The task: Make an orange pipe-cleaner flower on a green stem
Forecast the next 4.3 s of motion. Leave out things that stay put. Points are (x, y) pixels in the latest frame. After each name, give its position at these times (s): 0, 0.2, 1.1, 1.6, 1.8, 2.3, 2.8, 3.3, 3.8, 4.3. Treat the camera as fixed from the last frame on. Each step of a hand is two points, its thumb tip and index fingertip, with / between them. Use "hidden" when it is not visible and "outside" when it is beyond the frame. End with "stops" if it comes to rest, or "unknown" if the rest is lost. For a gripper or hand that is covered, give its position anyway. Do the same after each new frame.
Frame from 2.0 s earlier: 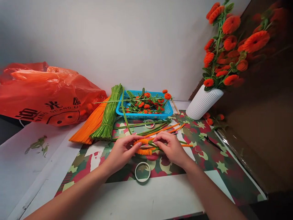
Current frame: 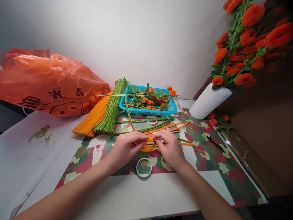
right hand: (156, 137)/(153, 140) (158, 136)/(155, 139) (158, 136)/(155, 138) (160, 135)/(155, 137) (158, 136)/(154, 138) (156, 137)/(153, 139) (161, 134)/(158, 138) (157, 137)/(154, 141) (162, 134)/(159, 138) (160, 136)/(157, 140)

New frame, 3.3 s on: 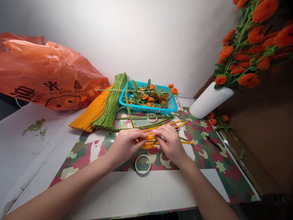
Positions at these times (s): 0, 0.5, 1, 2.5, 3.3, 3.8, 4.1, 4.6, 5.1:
orange pipe-cleaner coil on green stem: (150, 139) (152, 136) (151, 137) (148, 132) (145, 133) (146, 135) (147, 135) (147, 134) (148, 136)
left hand: (148, 139)/(150, 139) (146, 137)/(149, 136) (146, 138)/(150, 138) (144, 133)/(147, 126) (141, 128)/(143, 126) (147, 135)/(146, 129) (147, 134)/(146, 130) (147, 134)/(145, 129) (146, 138)/(148, 135)
right hand: (156, 134)/(154, 138) (162, 132)/(159, 136) (159, 133)/(157, 138) (158, 133)/(157, 132) (157, 134)/(157, 133) (154, 135)/(153, 134) (156, 135)/(155, 137) (160, 135)/(157, 136) (161, 132)/(155, 134)

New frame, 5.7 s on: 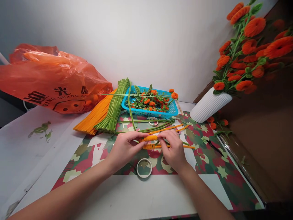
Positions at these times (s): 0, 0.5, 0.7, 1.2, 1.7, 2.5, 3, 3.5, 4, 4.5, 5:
left hand: (148, 141)/(150, 136) (147, 141)/(150, 139) (147, 142)/(150, 139) (148, 141)/(151, 138) (147, 144)/(151, 143) (149, 143)/(152, 142) (147, 143)/(151, 145) stops

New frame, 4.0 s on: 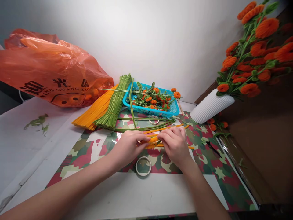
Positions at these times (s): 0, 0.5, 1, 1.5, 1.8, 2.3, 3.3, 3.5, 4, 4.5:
orange pipe-cleaner coil on green stem: (154, 140) (154, 141) (154, 141) (154, 141) (154, 140) (151, 134) (154, 137) stops
left hand: (148, 142)/(152, 143) (147, 142)/(152, 143) (147, 141)/(152, 143) (148, 141)/(151, 144) (151, 142)/(153, 142) (150, 131)/(148, 130) (148, 136)/(150, 134) (149, 136)/(151, 135) (150, 134)/(150, 135) (151, 135)/(150, 132)
right hand: (162, 135)/(159, 139) (162, 136)/(159, 140) (162, 135)/(160, 140) (162, 136)/(159, 140) (163, 135)/(159, 139) (163, 135)/(161, 138) (165, 136)/(162, 140) (165, 136)/(162, 139) (163, 134)/(163, 135) (163, 134)/(162, 132)

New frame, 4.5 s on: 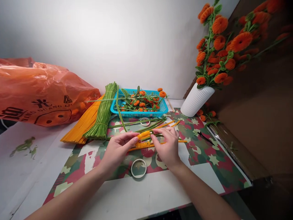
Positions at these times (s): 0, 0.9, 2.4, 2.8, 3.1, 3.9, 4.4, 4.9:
orange pipe-cleaner coil on green stem: (144, 137) (145, 136) (129, 137) (125, 133) (124, 130) (122, 128) (128, 135) (136, 141)
left hand: (140, 137)/(140, 135) (140, 137)/(139, 136) (139, 135)/(140, 131) (134, 132)/(134, 134) (131, 130)/(132, 131) (128, 128)/(128, 129) (133, 134)/(136, 133) (136, 133)/(143, 134)
right hand: (153, 134)/(152, 132) (155, 134)/(152, 133) (139, 149)/(143, 157) (141, 147)/(151, 155) (141, 148)/(151, 155) (147, 151)/(158, 156) (150, 158)/(156, 158) (139, 146)/(142, 156)

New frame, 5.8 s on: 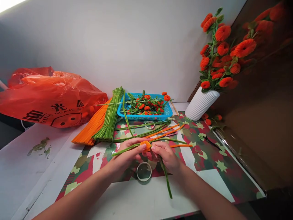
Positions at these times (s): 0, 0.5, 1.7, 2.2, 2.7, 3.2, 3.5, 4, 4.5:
orange pipe-cleaner coil on green stem: (145, 146) (141, 143) (139, 147) (136, 143) (135, 142) (137, 144) (136, 144) (141, 145) (141, 151)
left hand: (147, 145)/(149, 141) (146, 143)/(145, 140) (147, 149)/(144, 147) (143, 143)/(139, 143) (142, 143)/(139, 141) (144, 146)/(142, 145) (143, 145)/(140, 144) (139, 138)/(141, 135) (150, 153)/(147, 160)
right hand: (151, 147)/(157, 157) (150, 147)/(156, 157) (148, 151)/(157, 160) (151, 150)/(158, 158) (152, 149)/(161, 156) (153, 148)/(160, 156) (152, 150)/(159, 159) (158, 145)/(163, 152) (151, 145)/(157, 156)

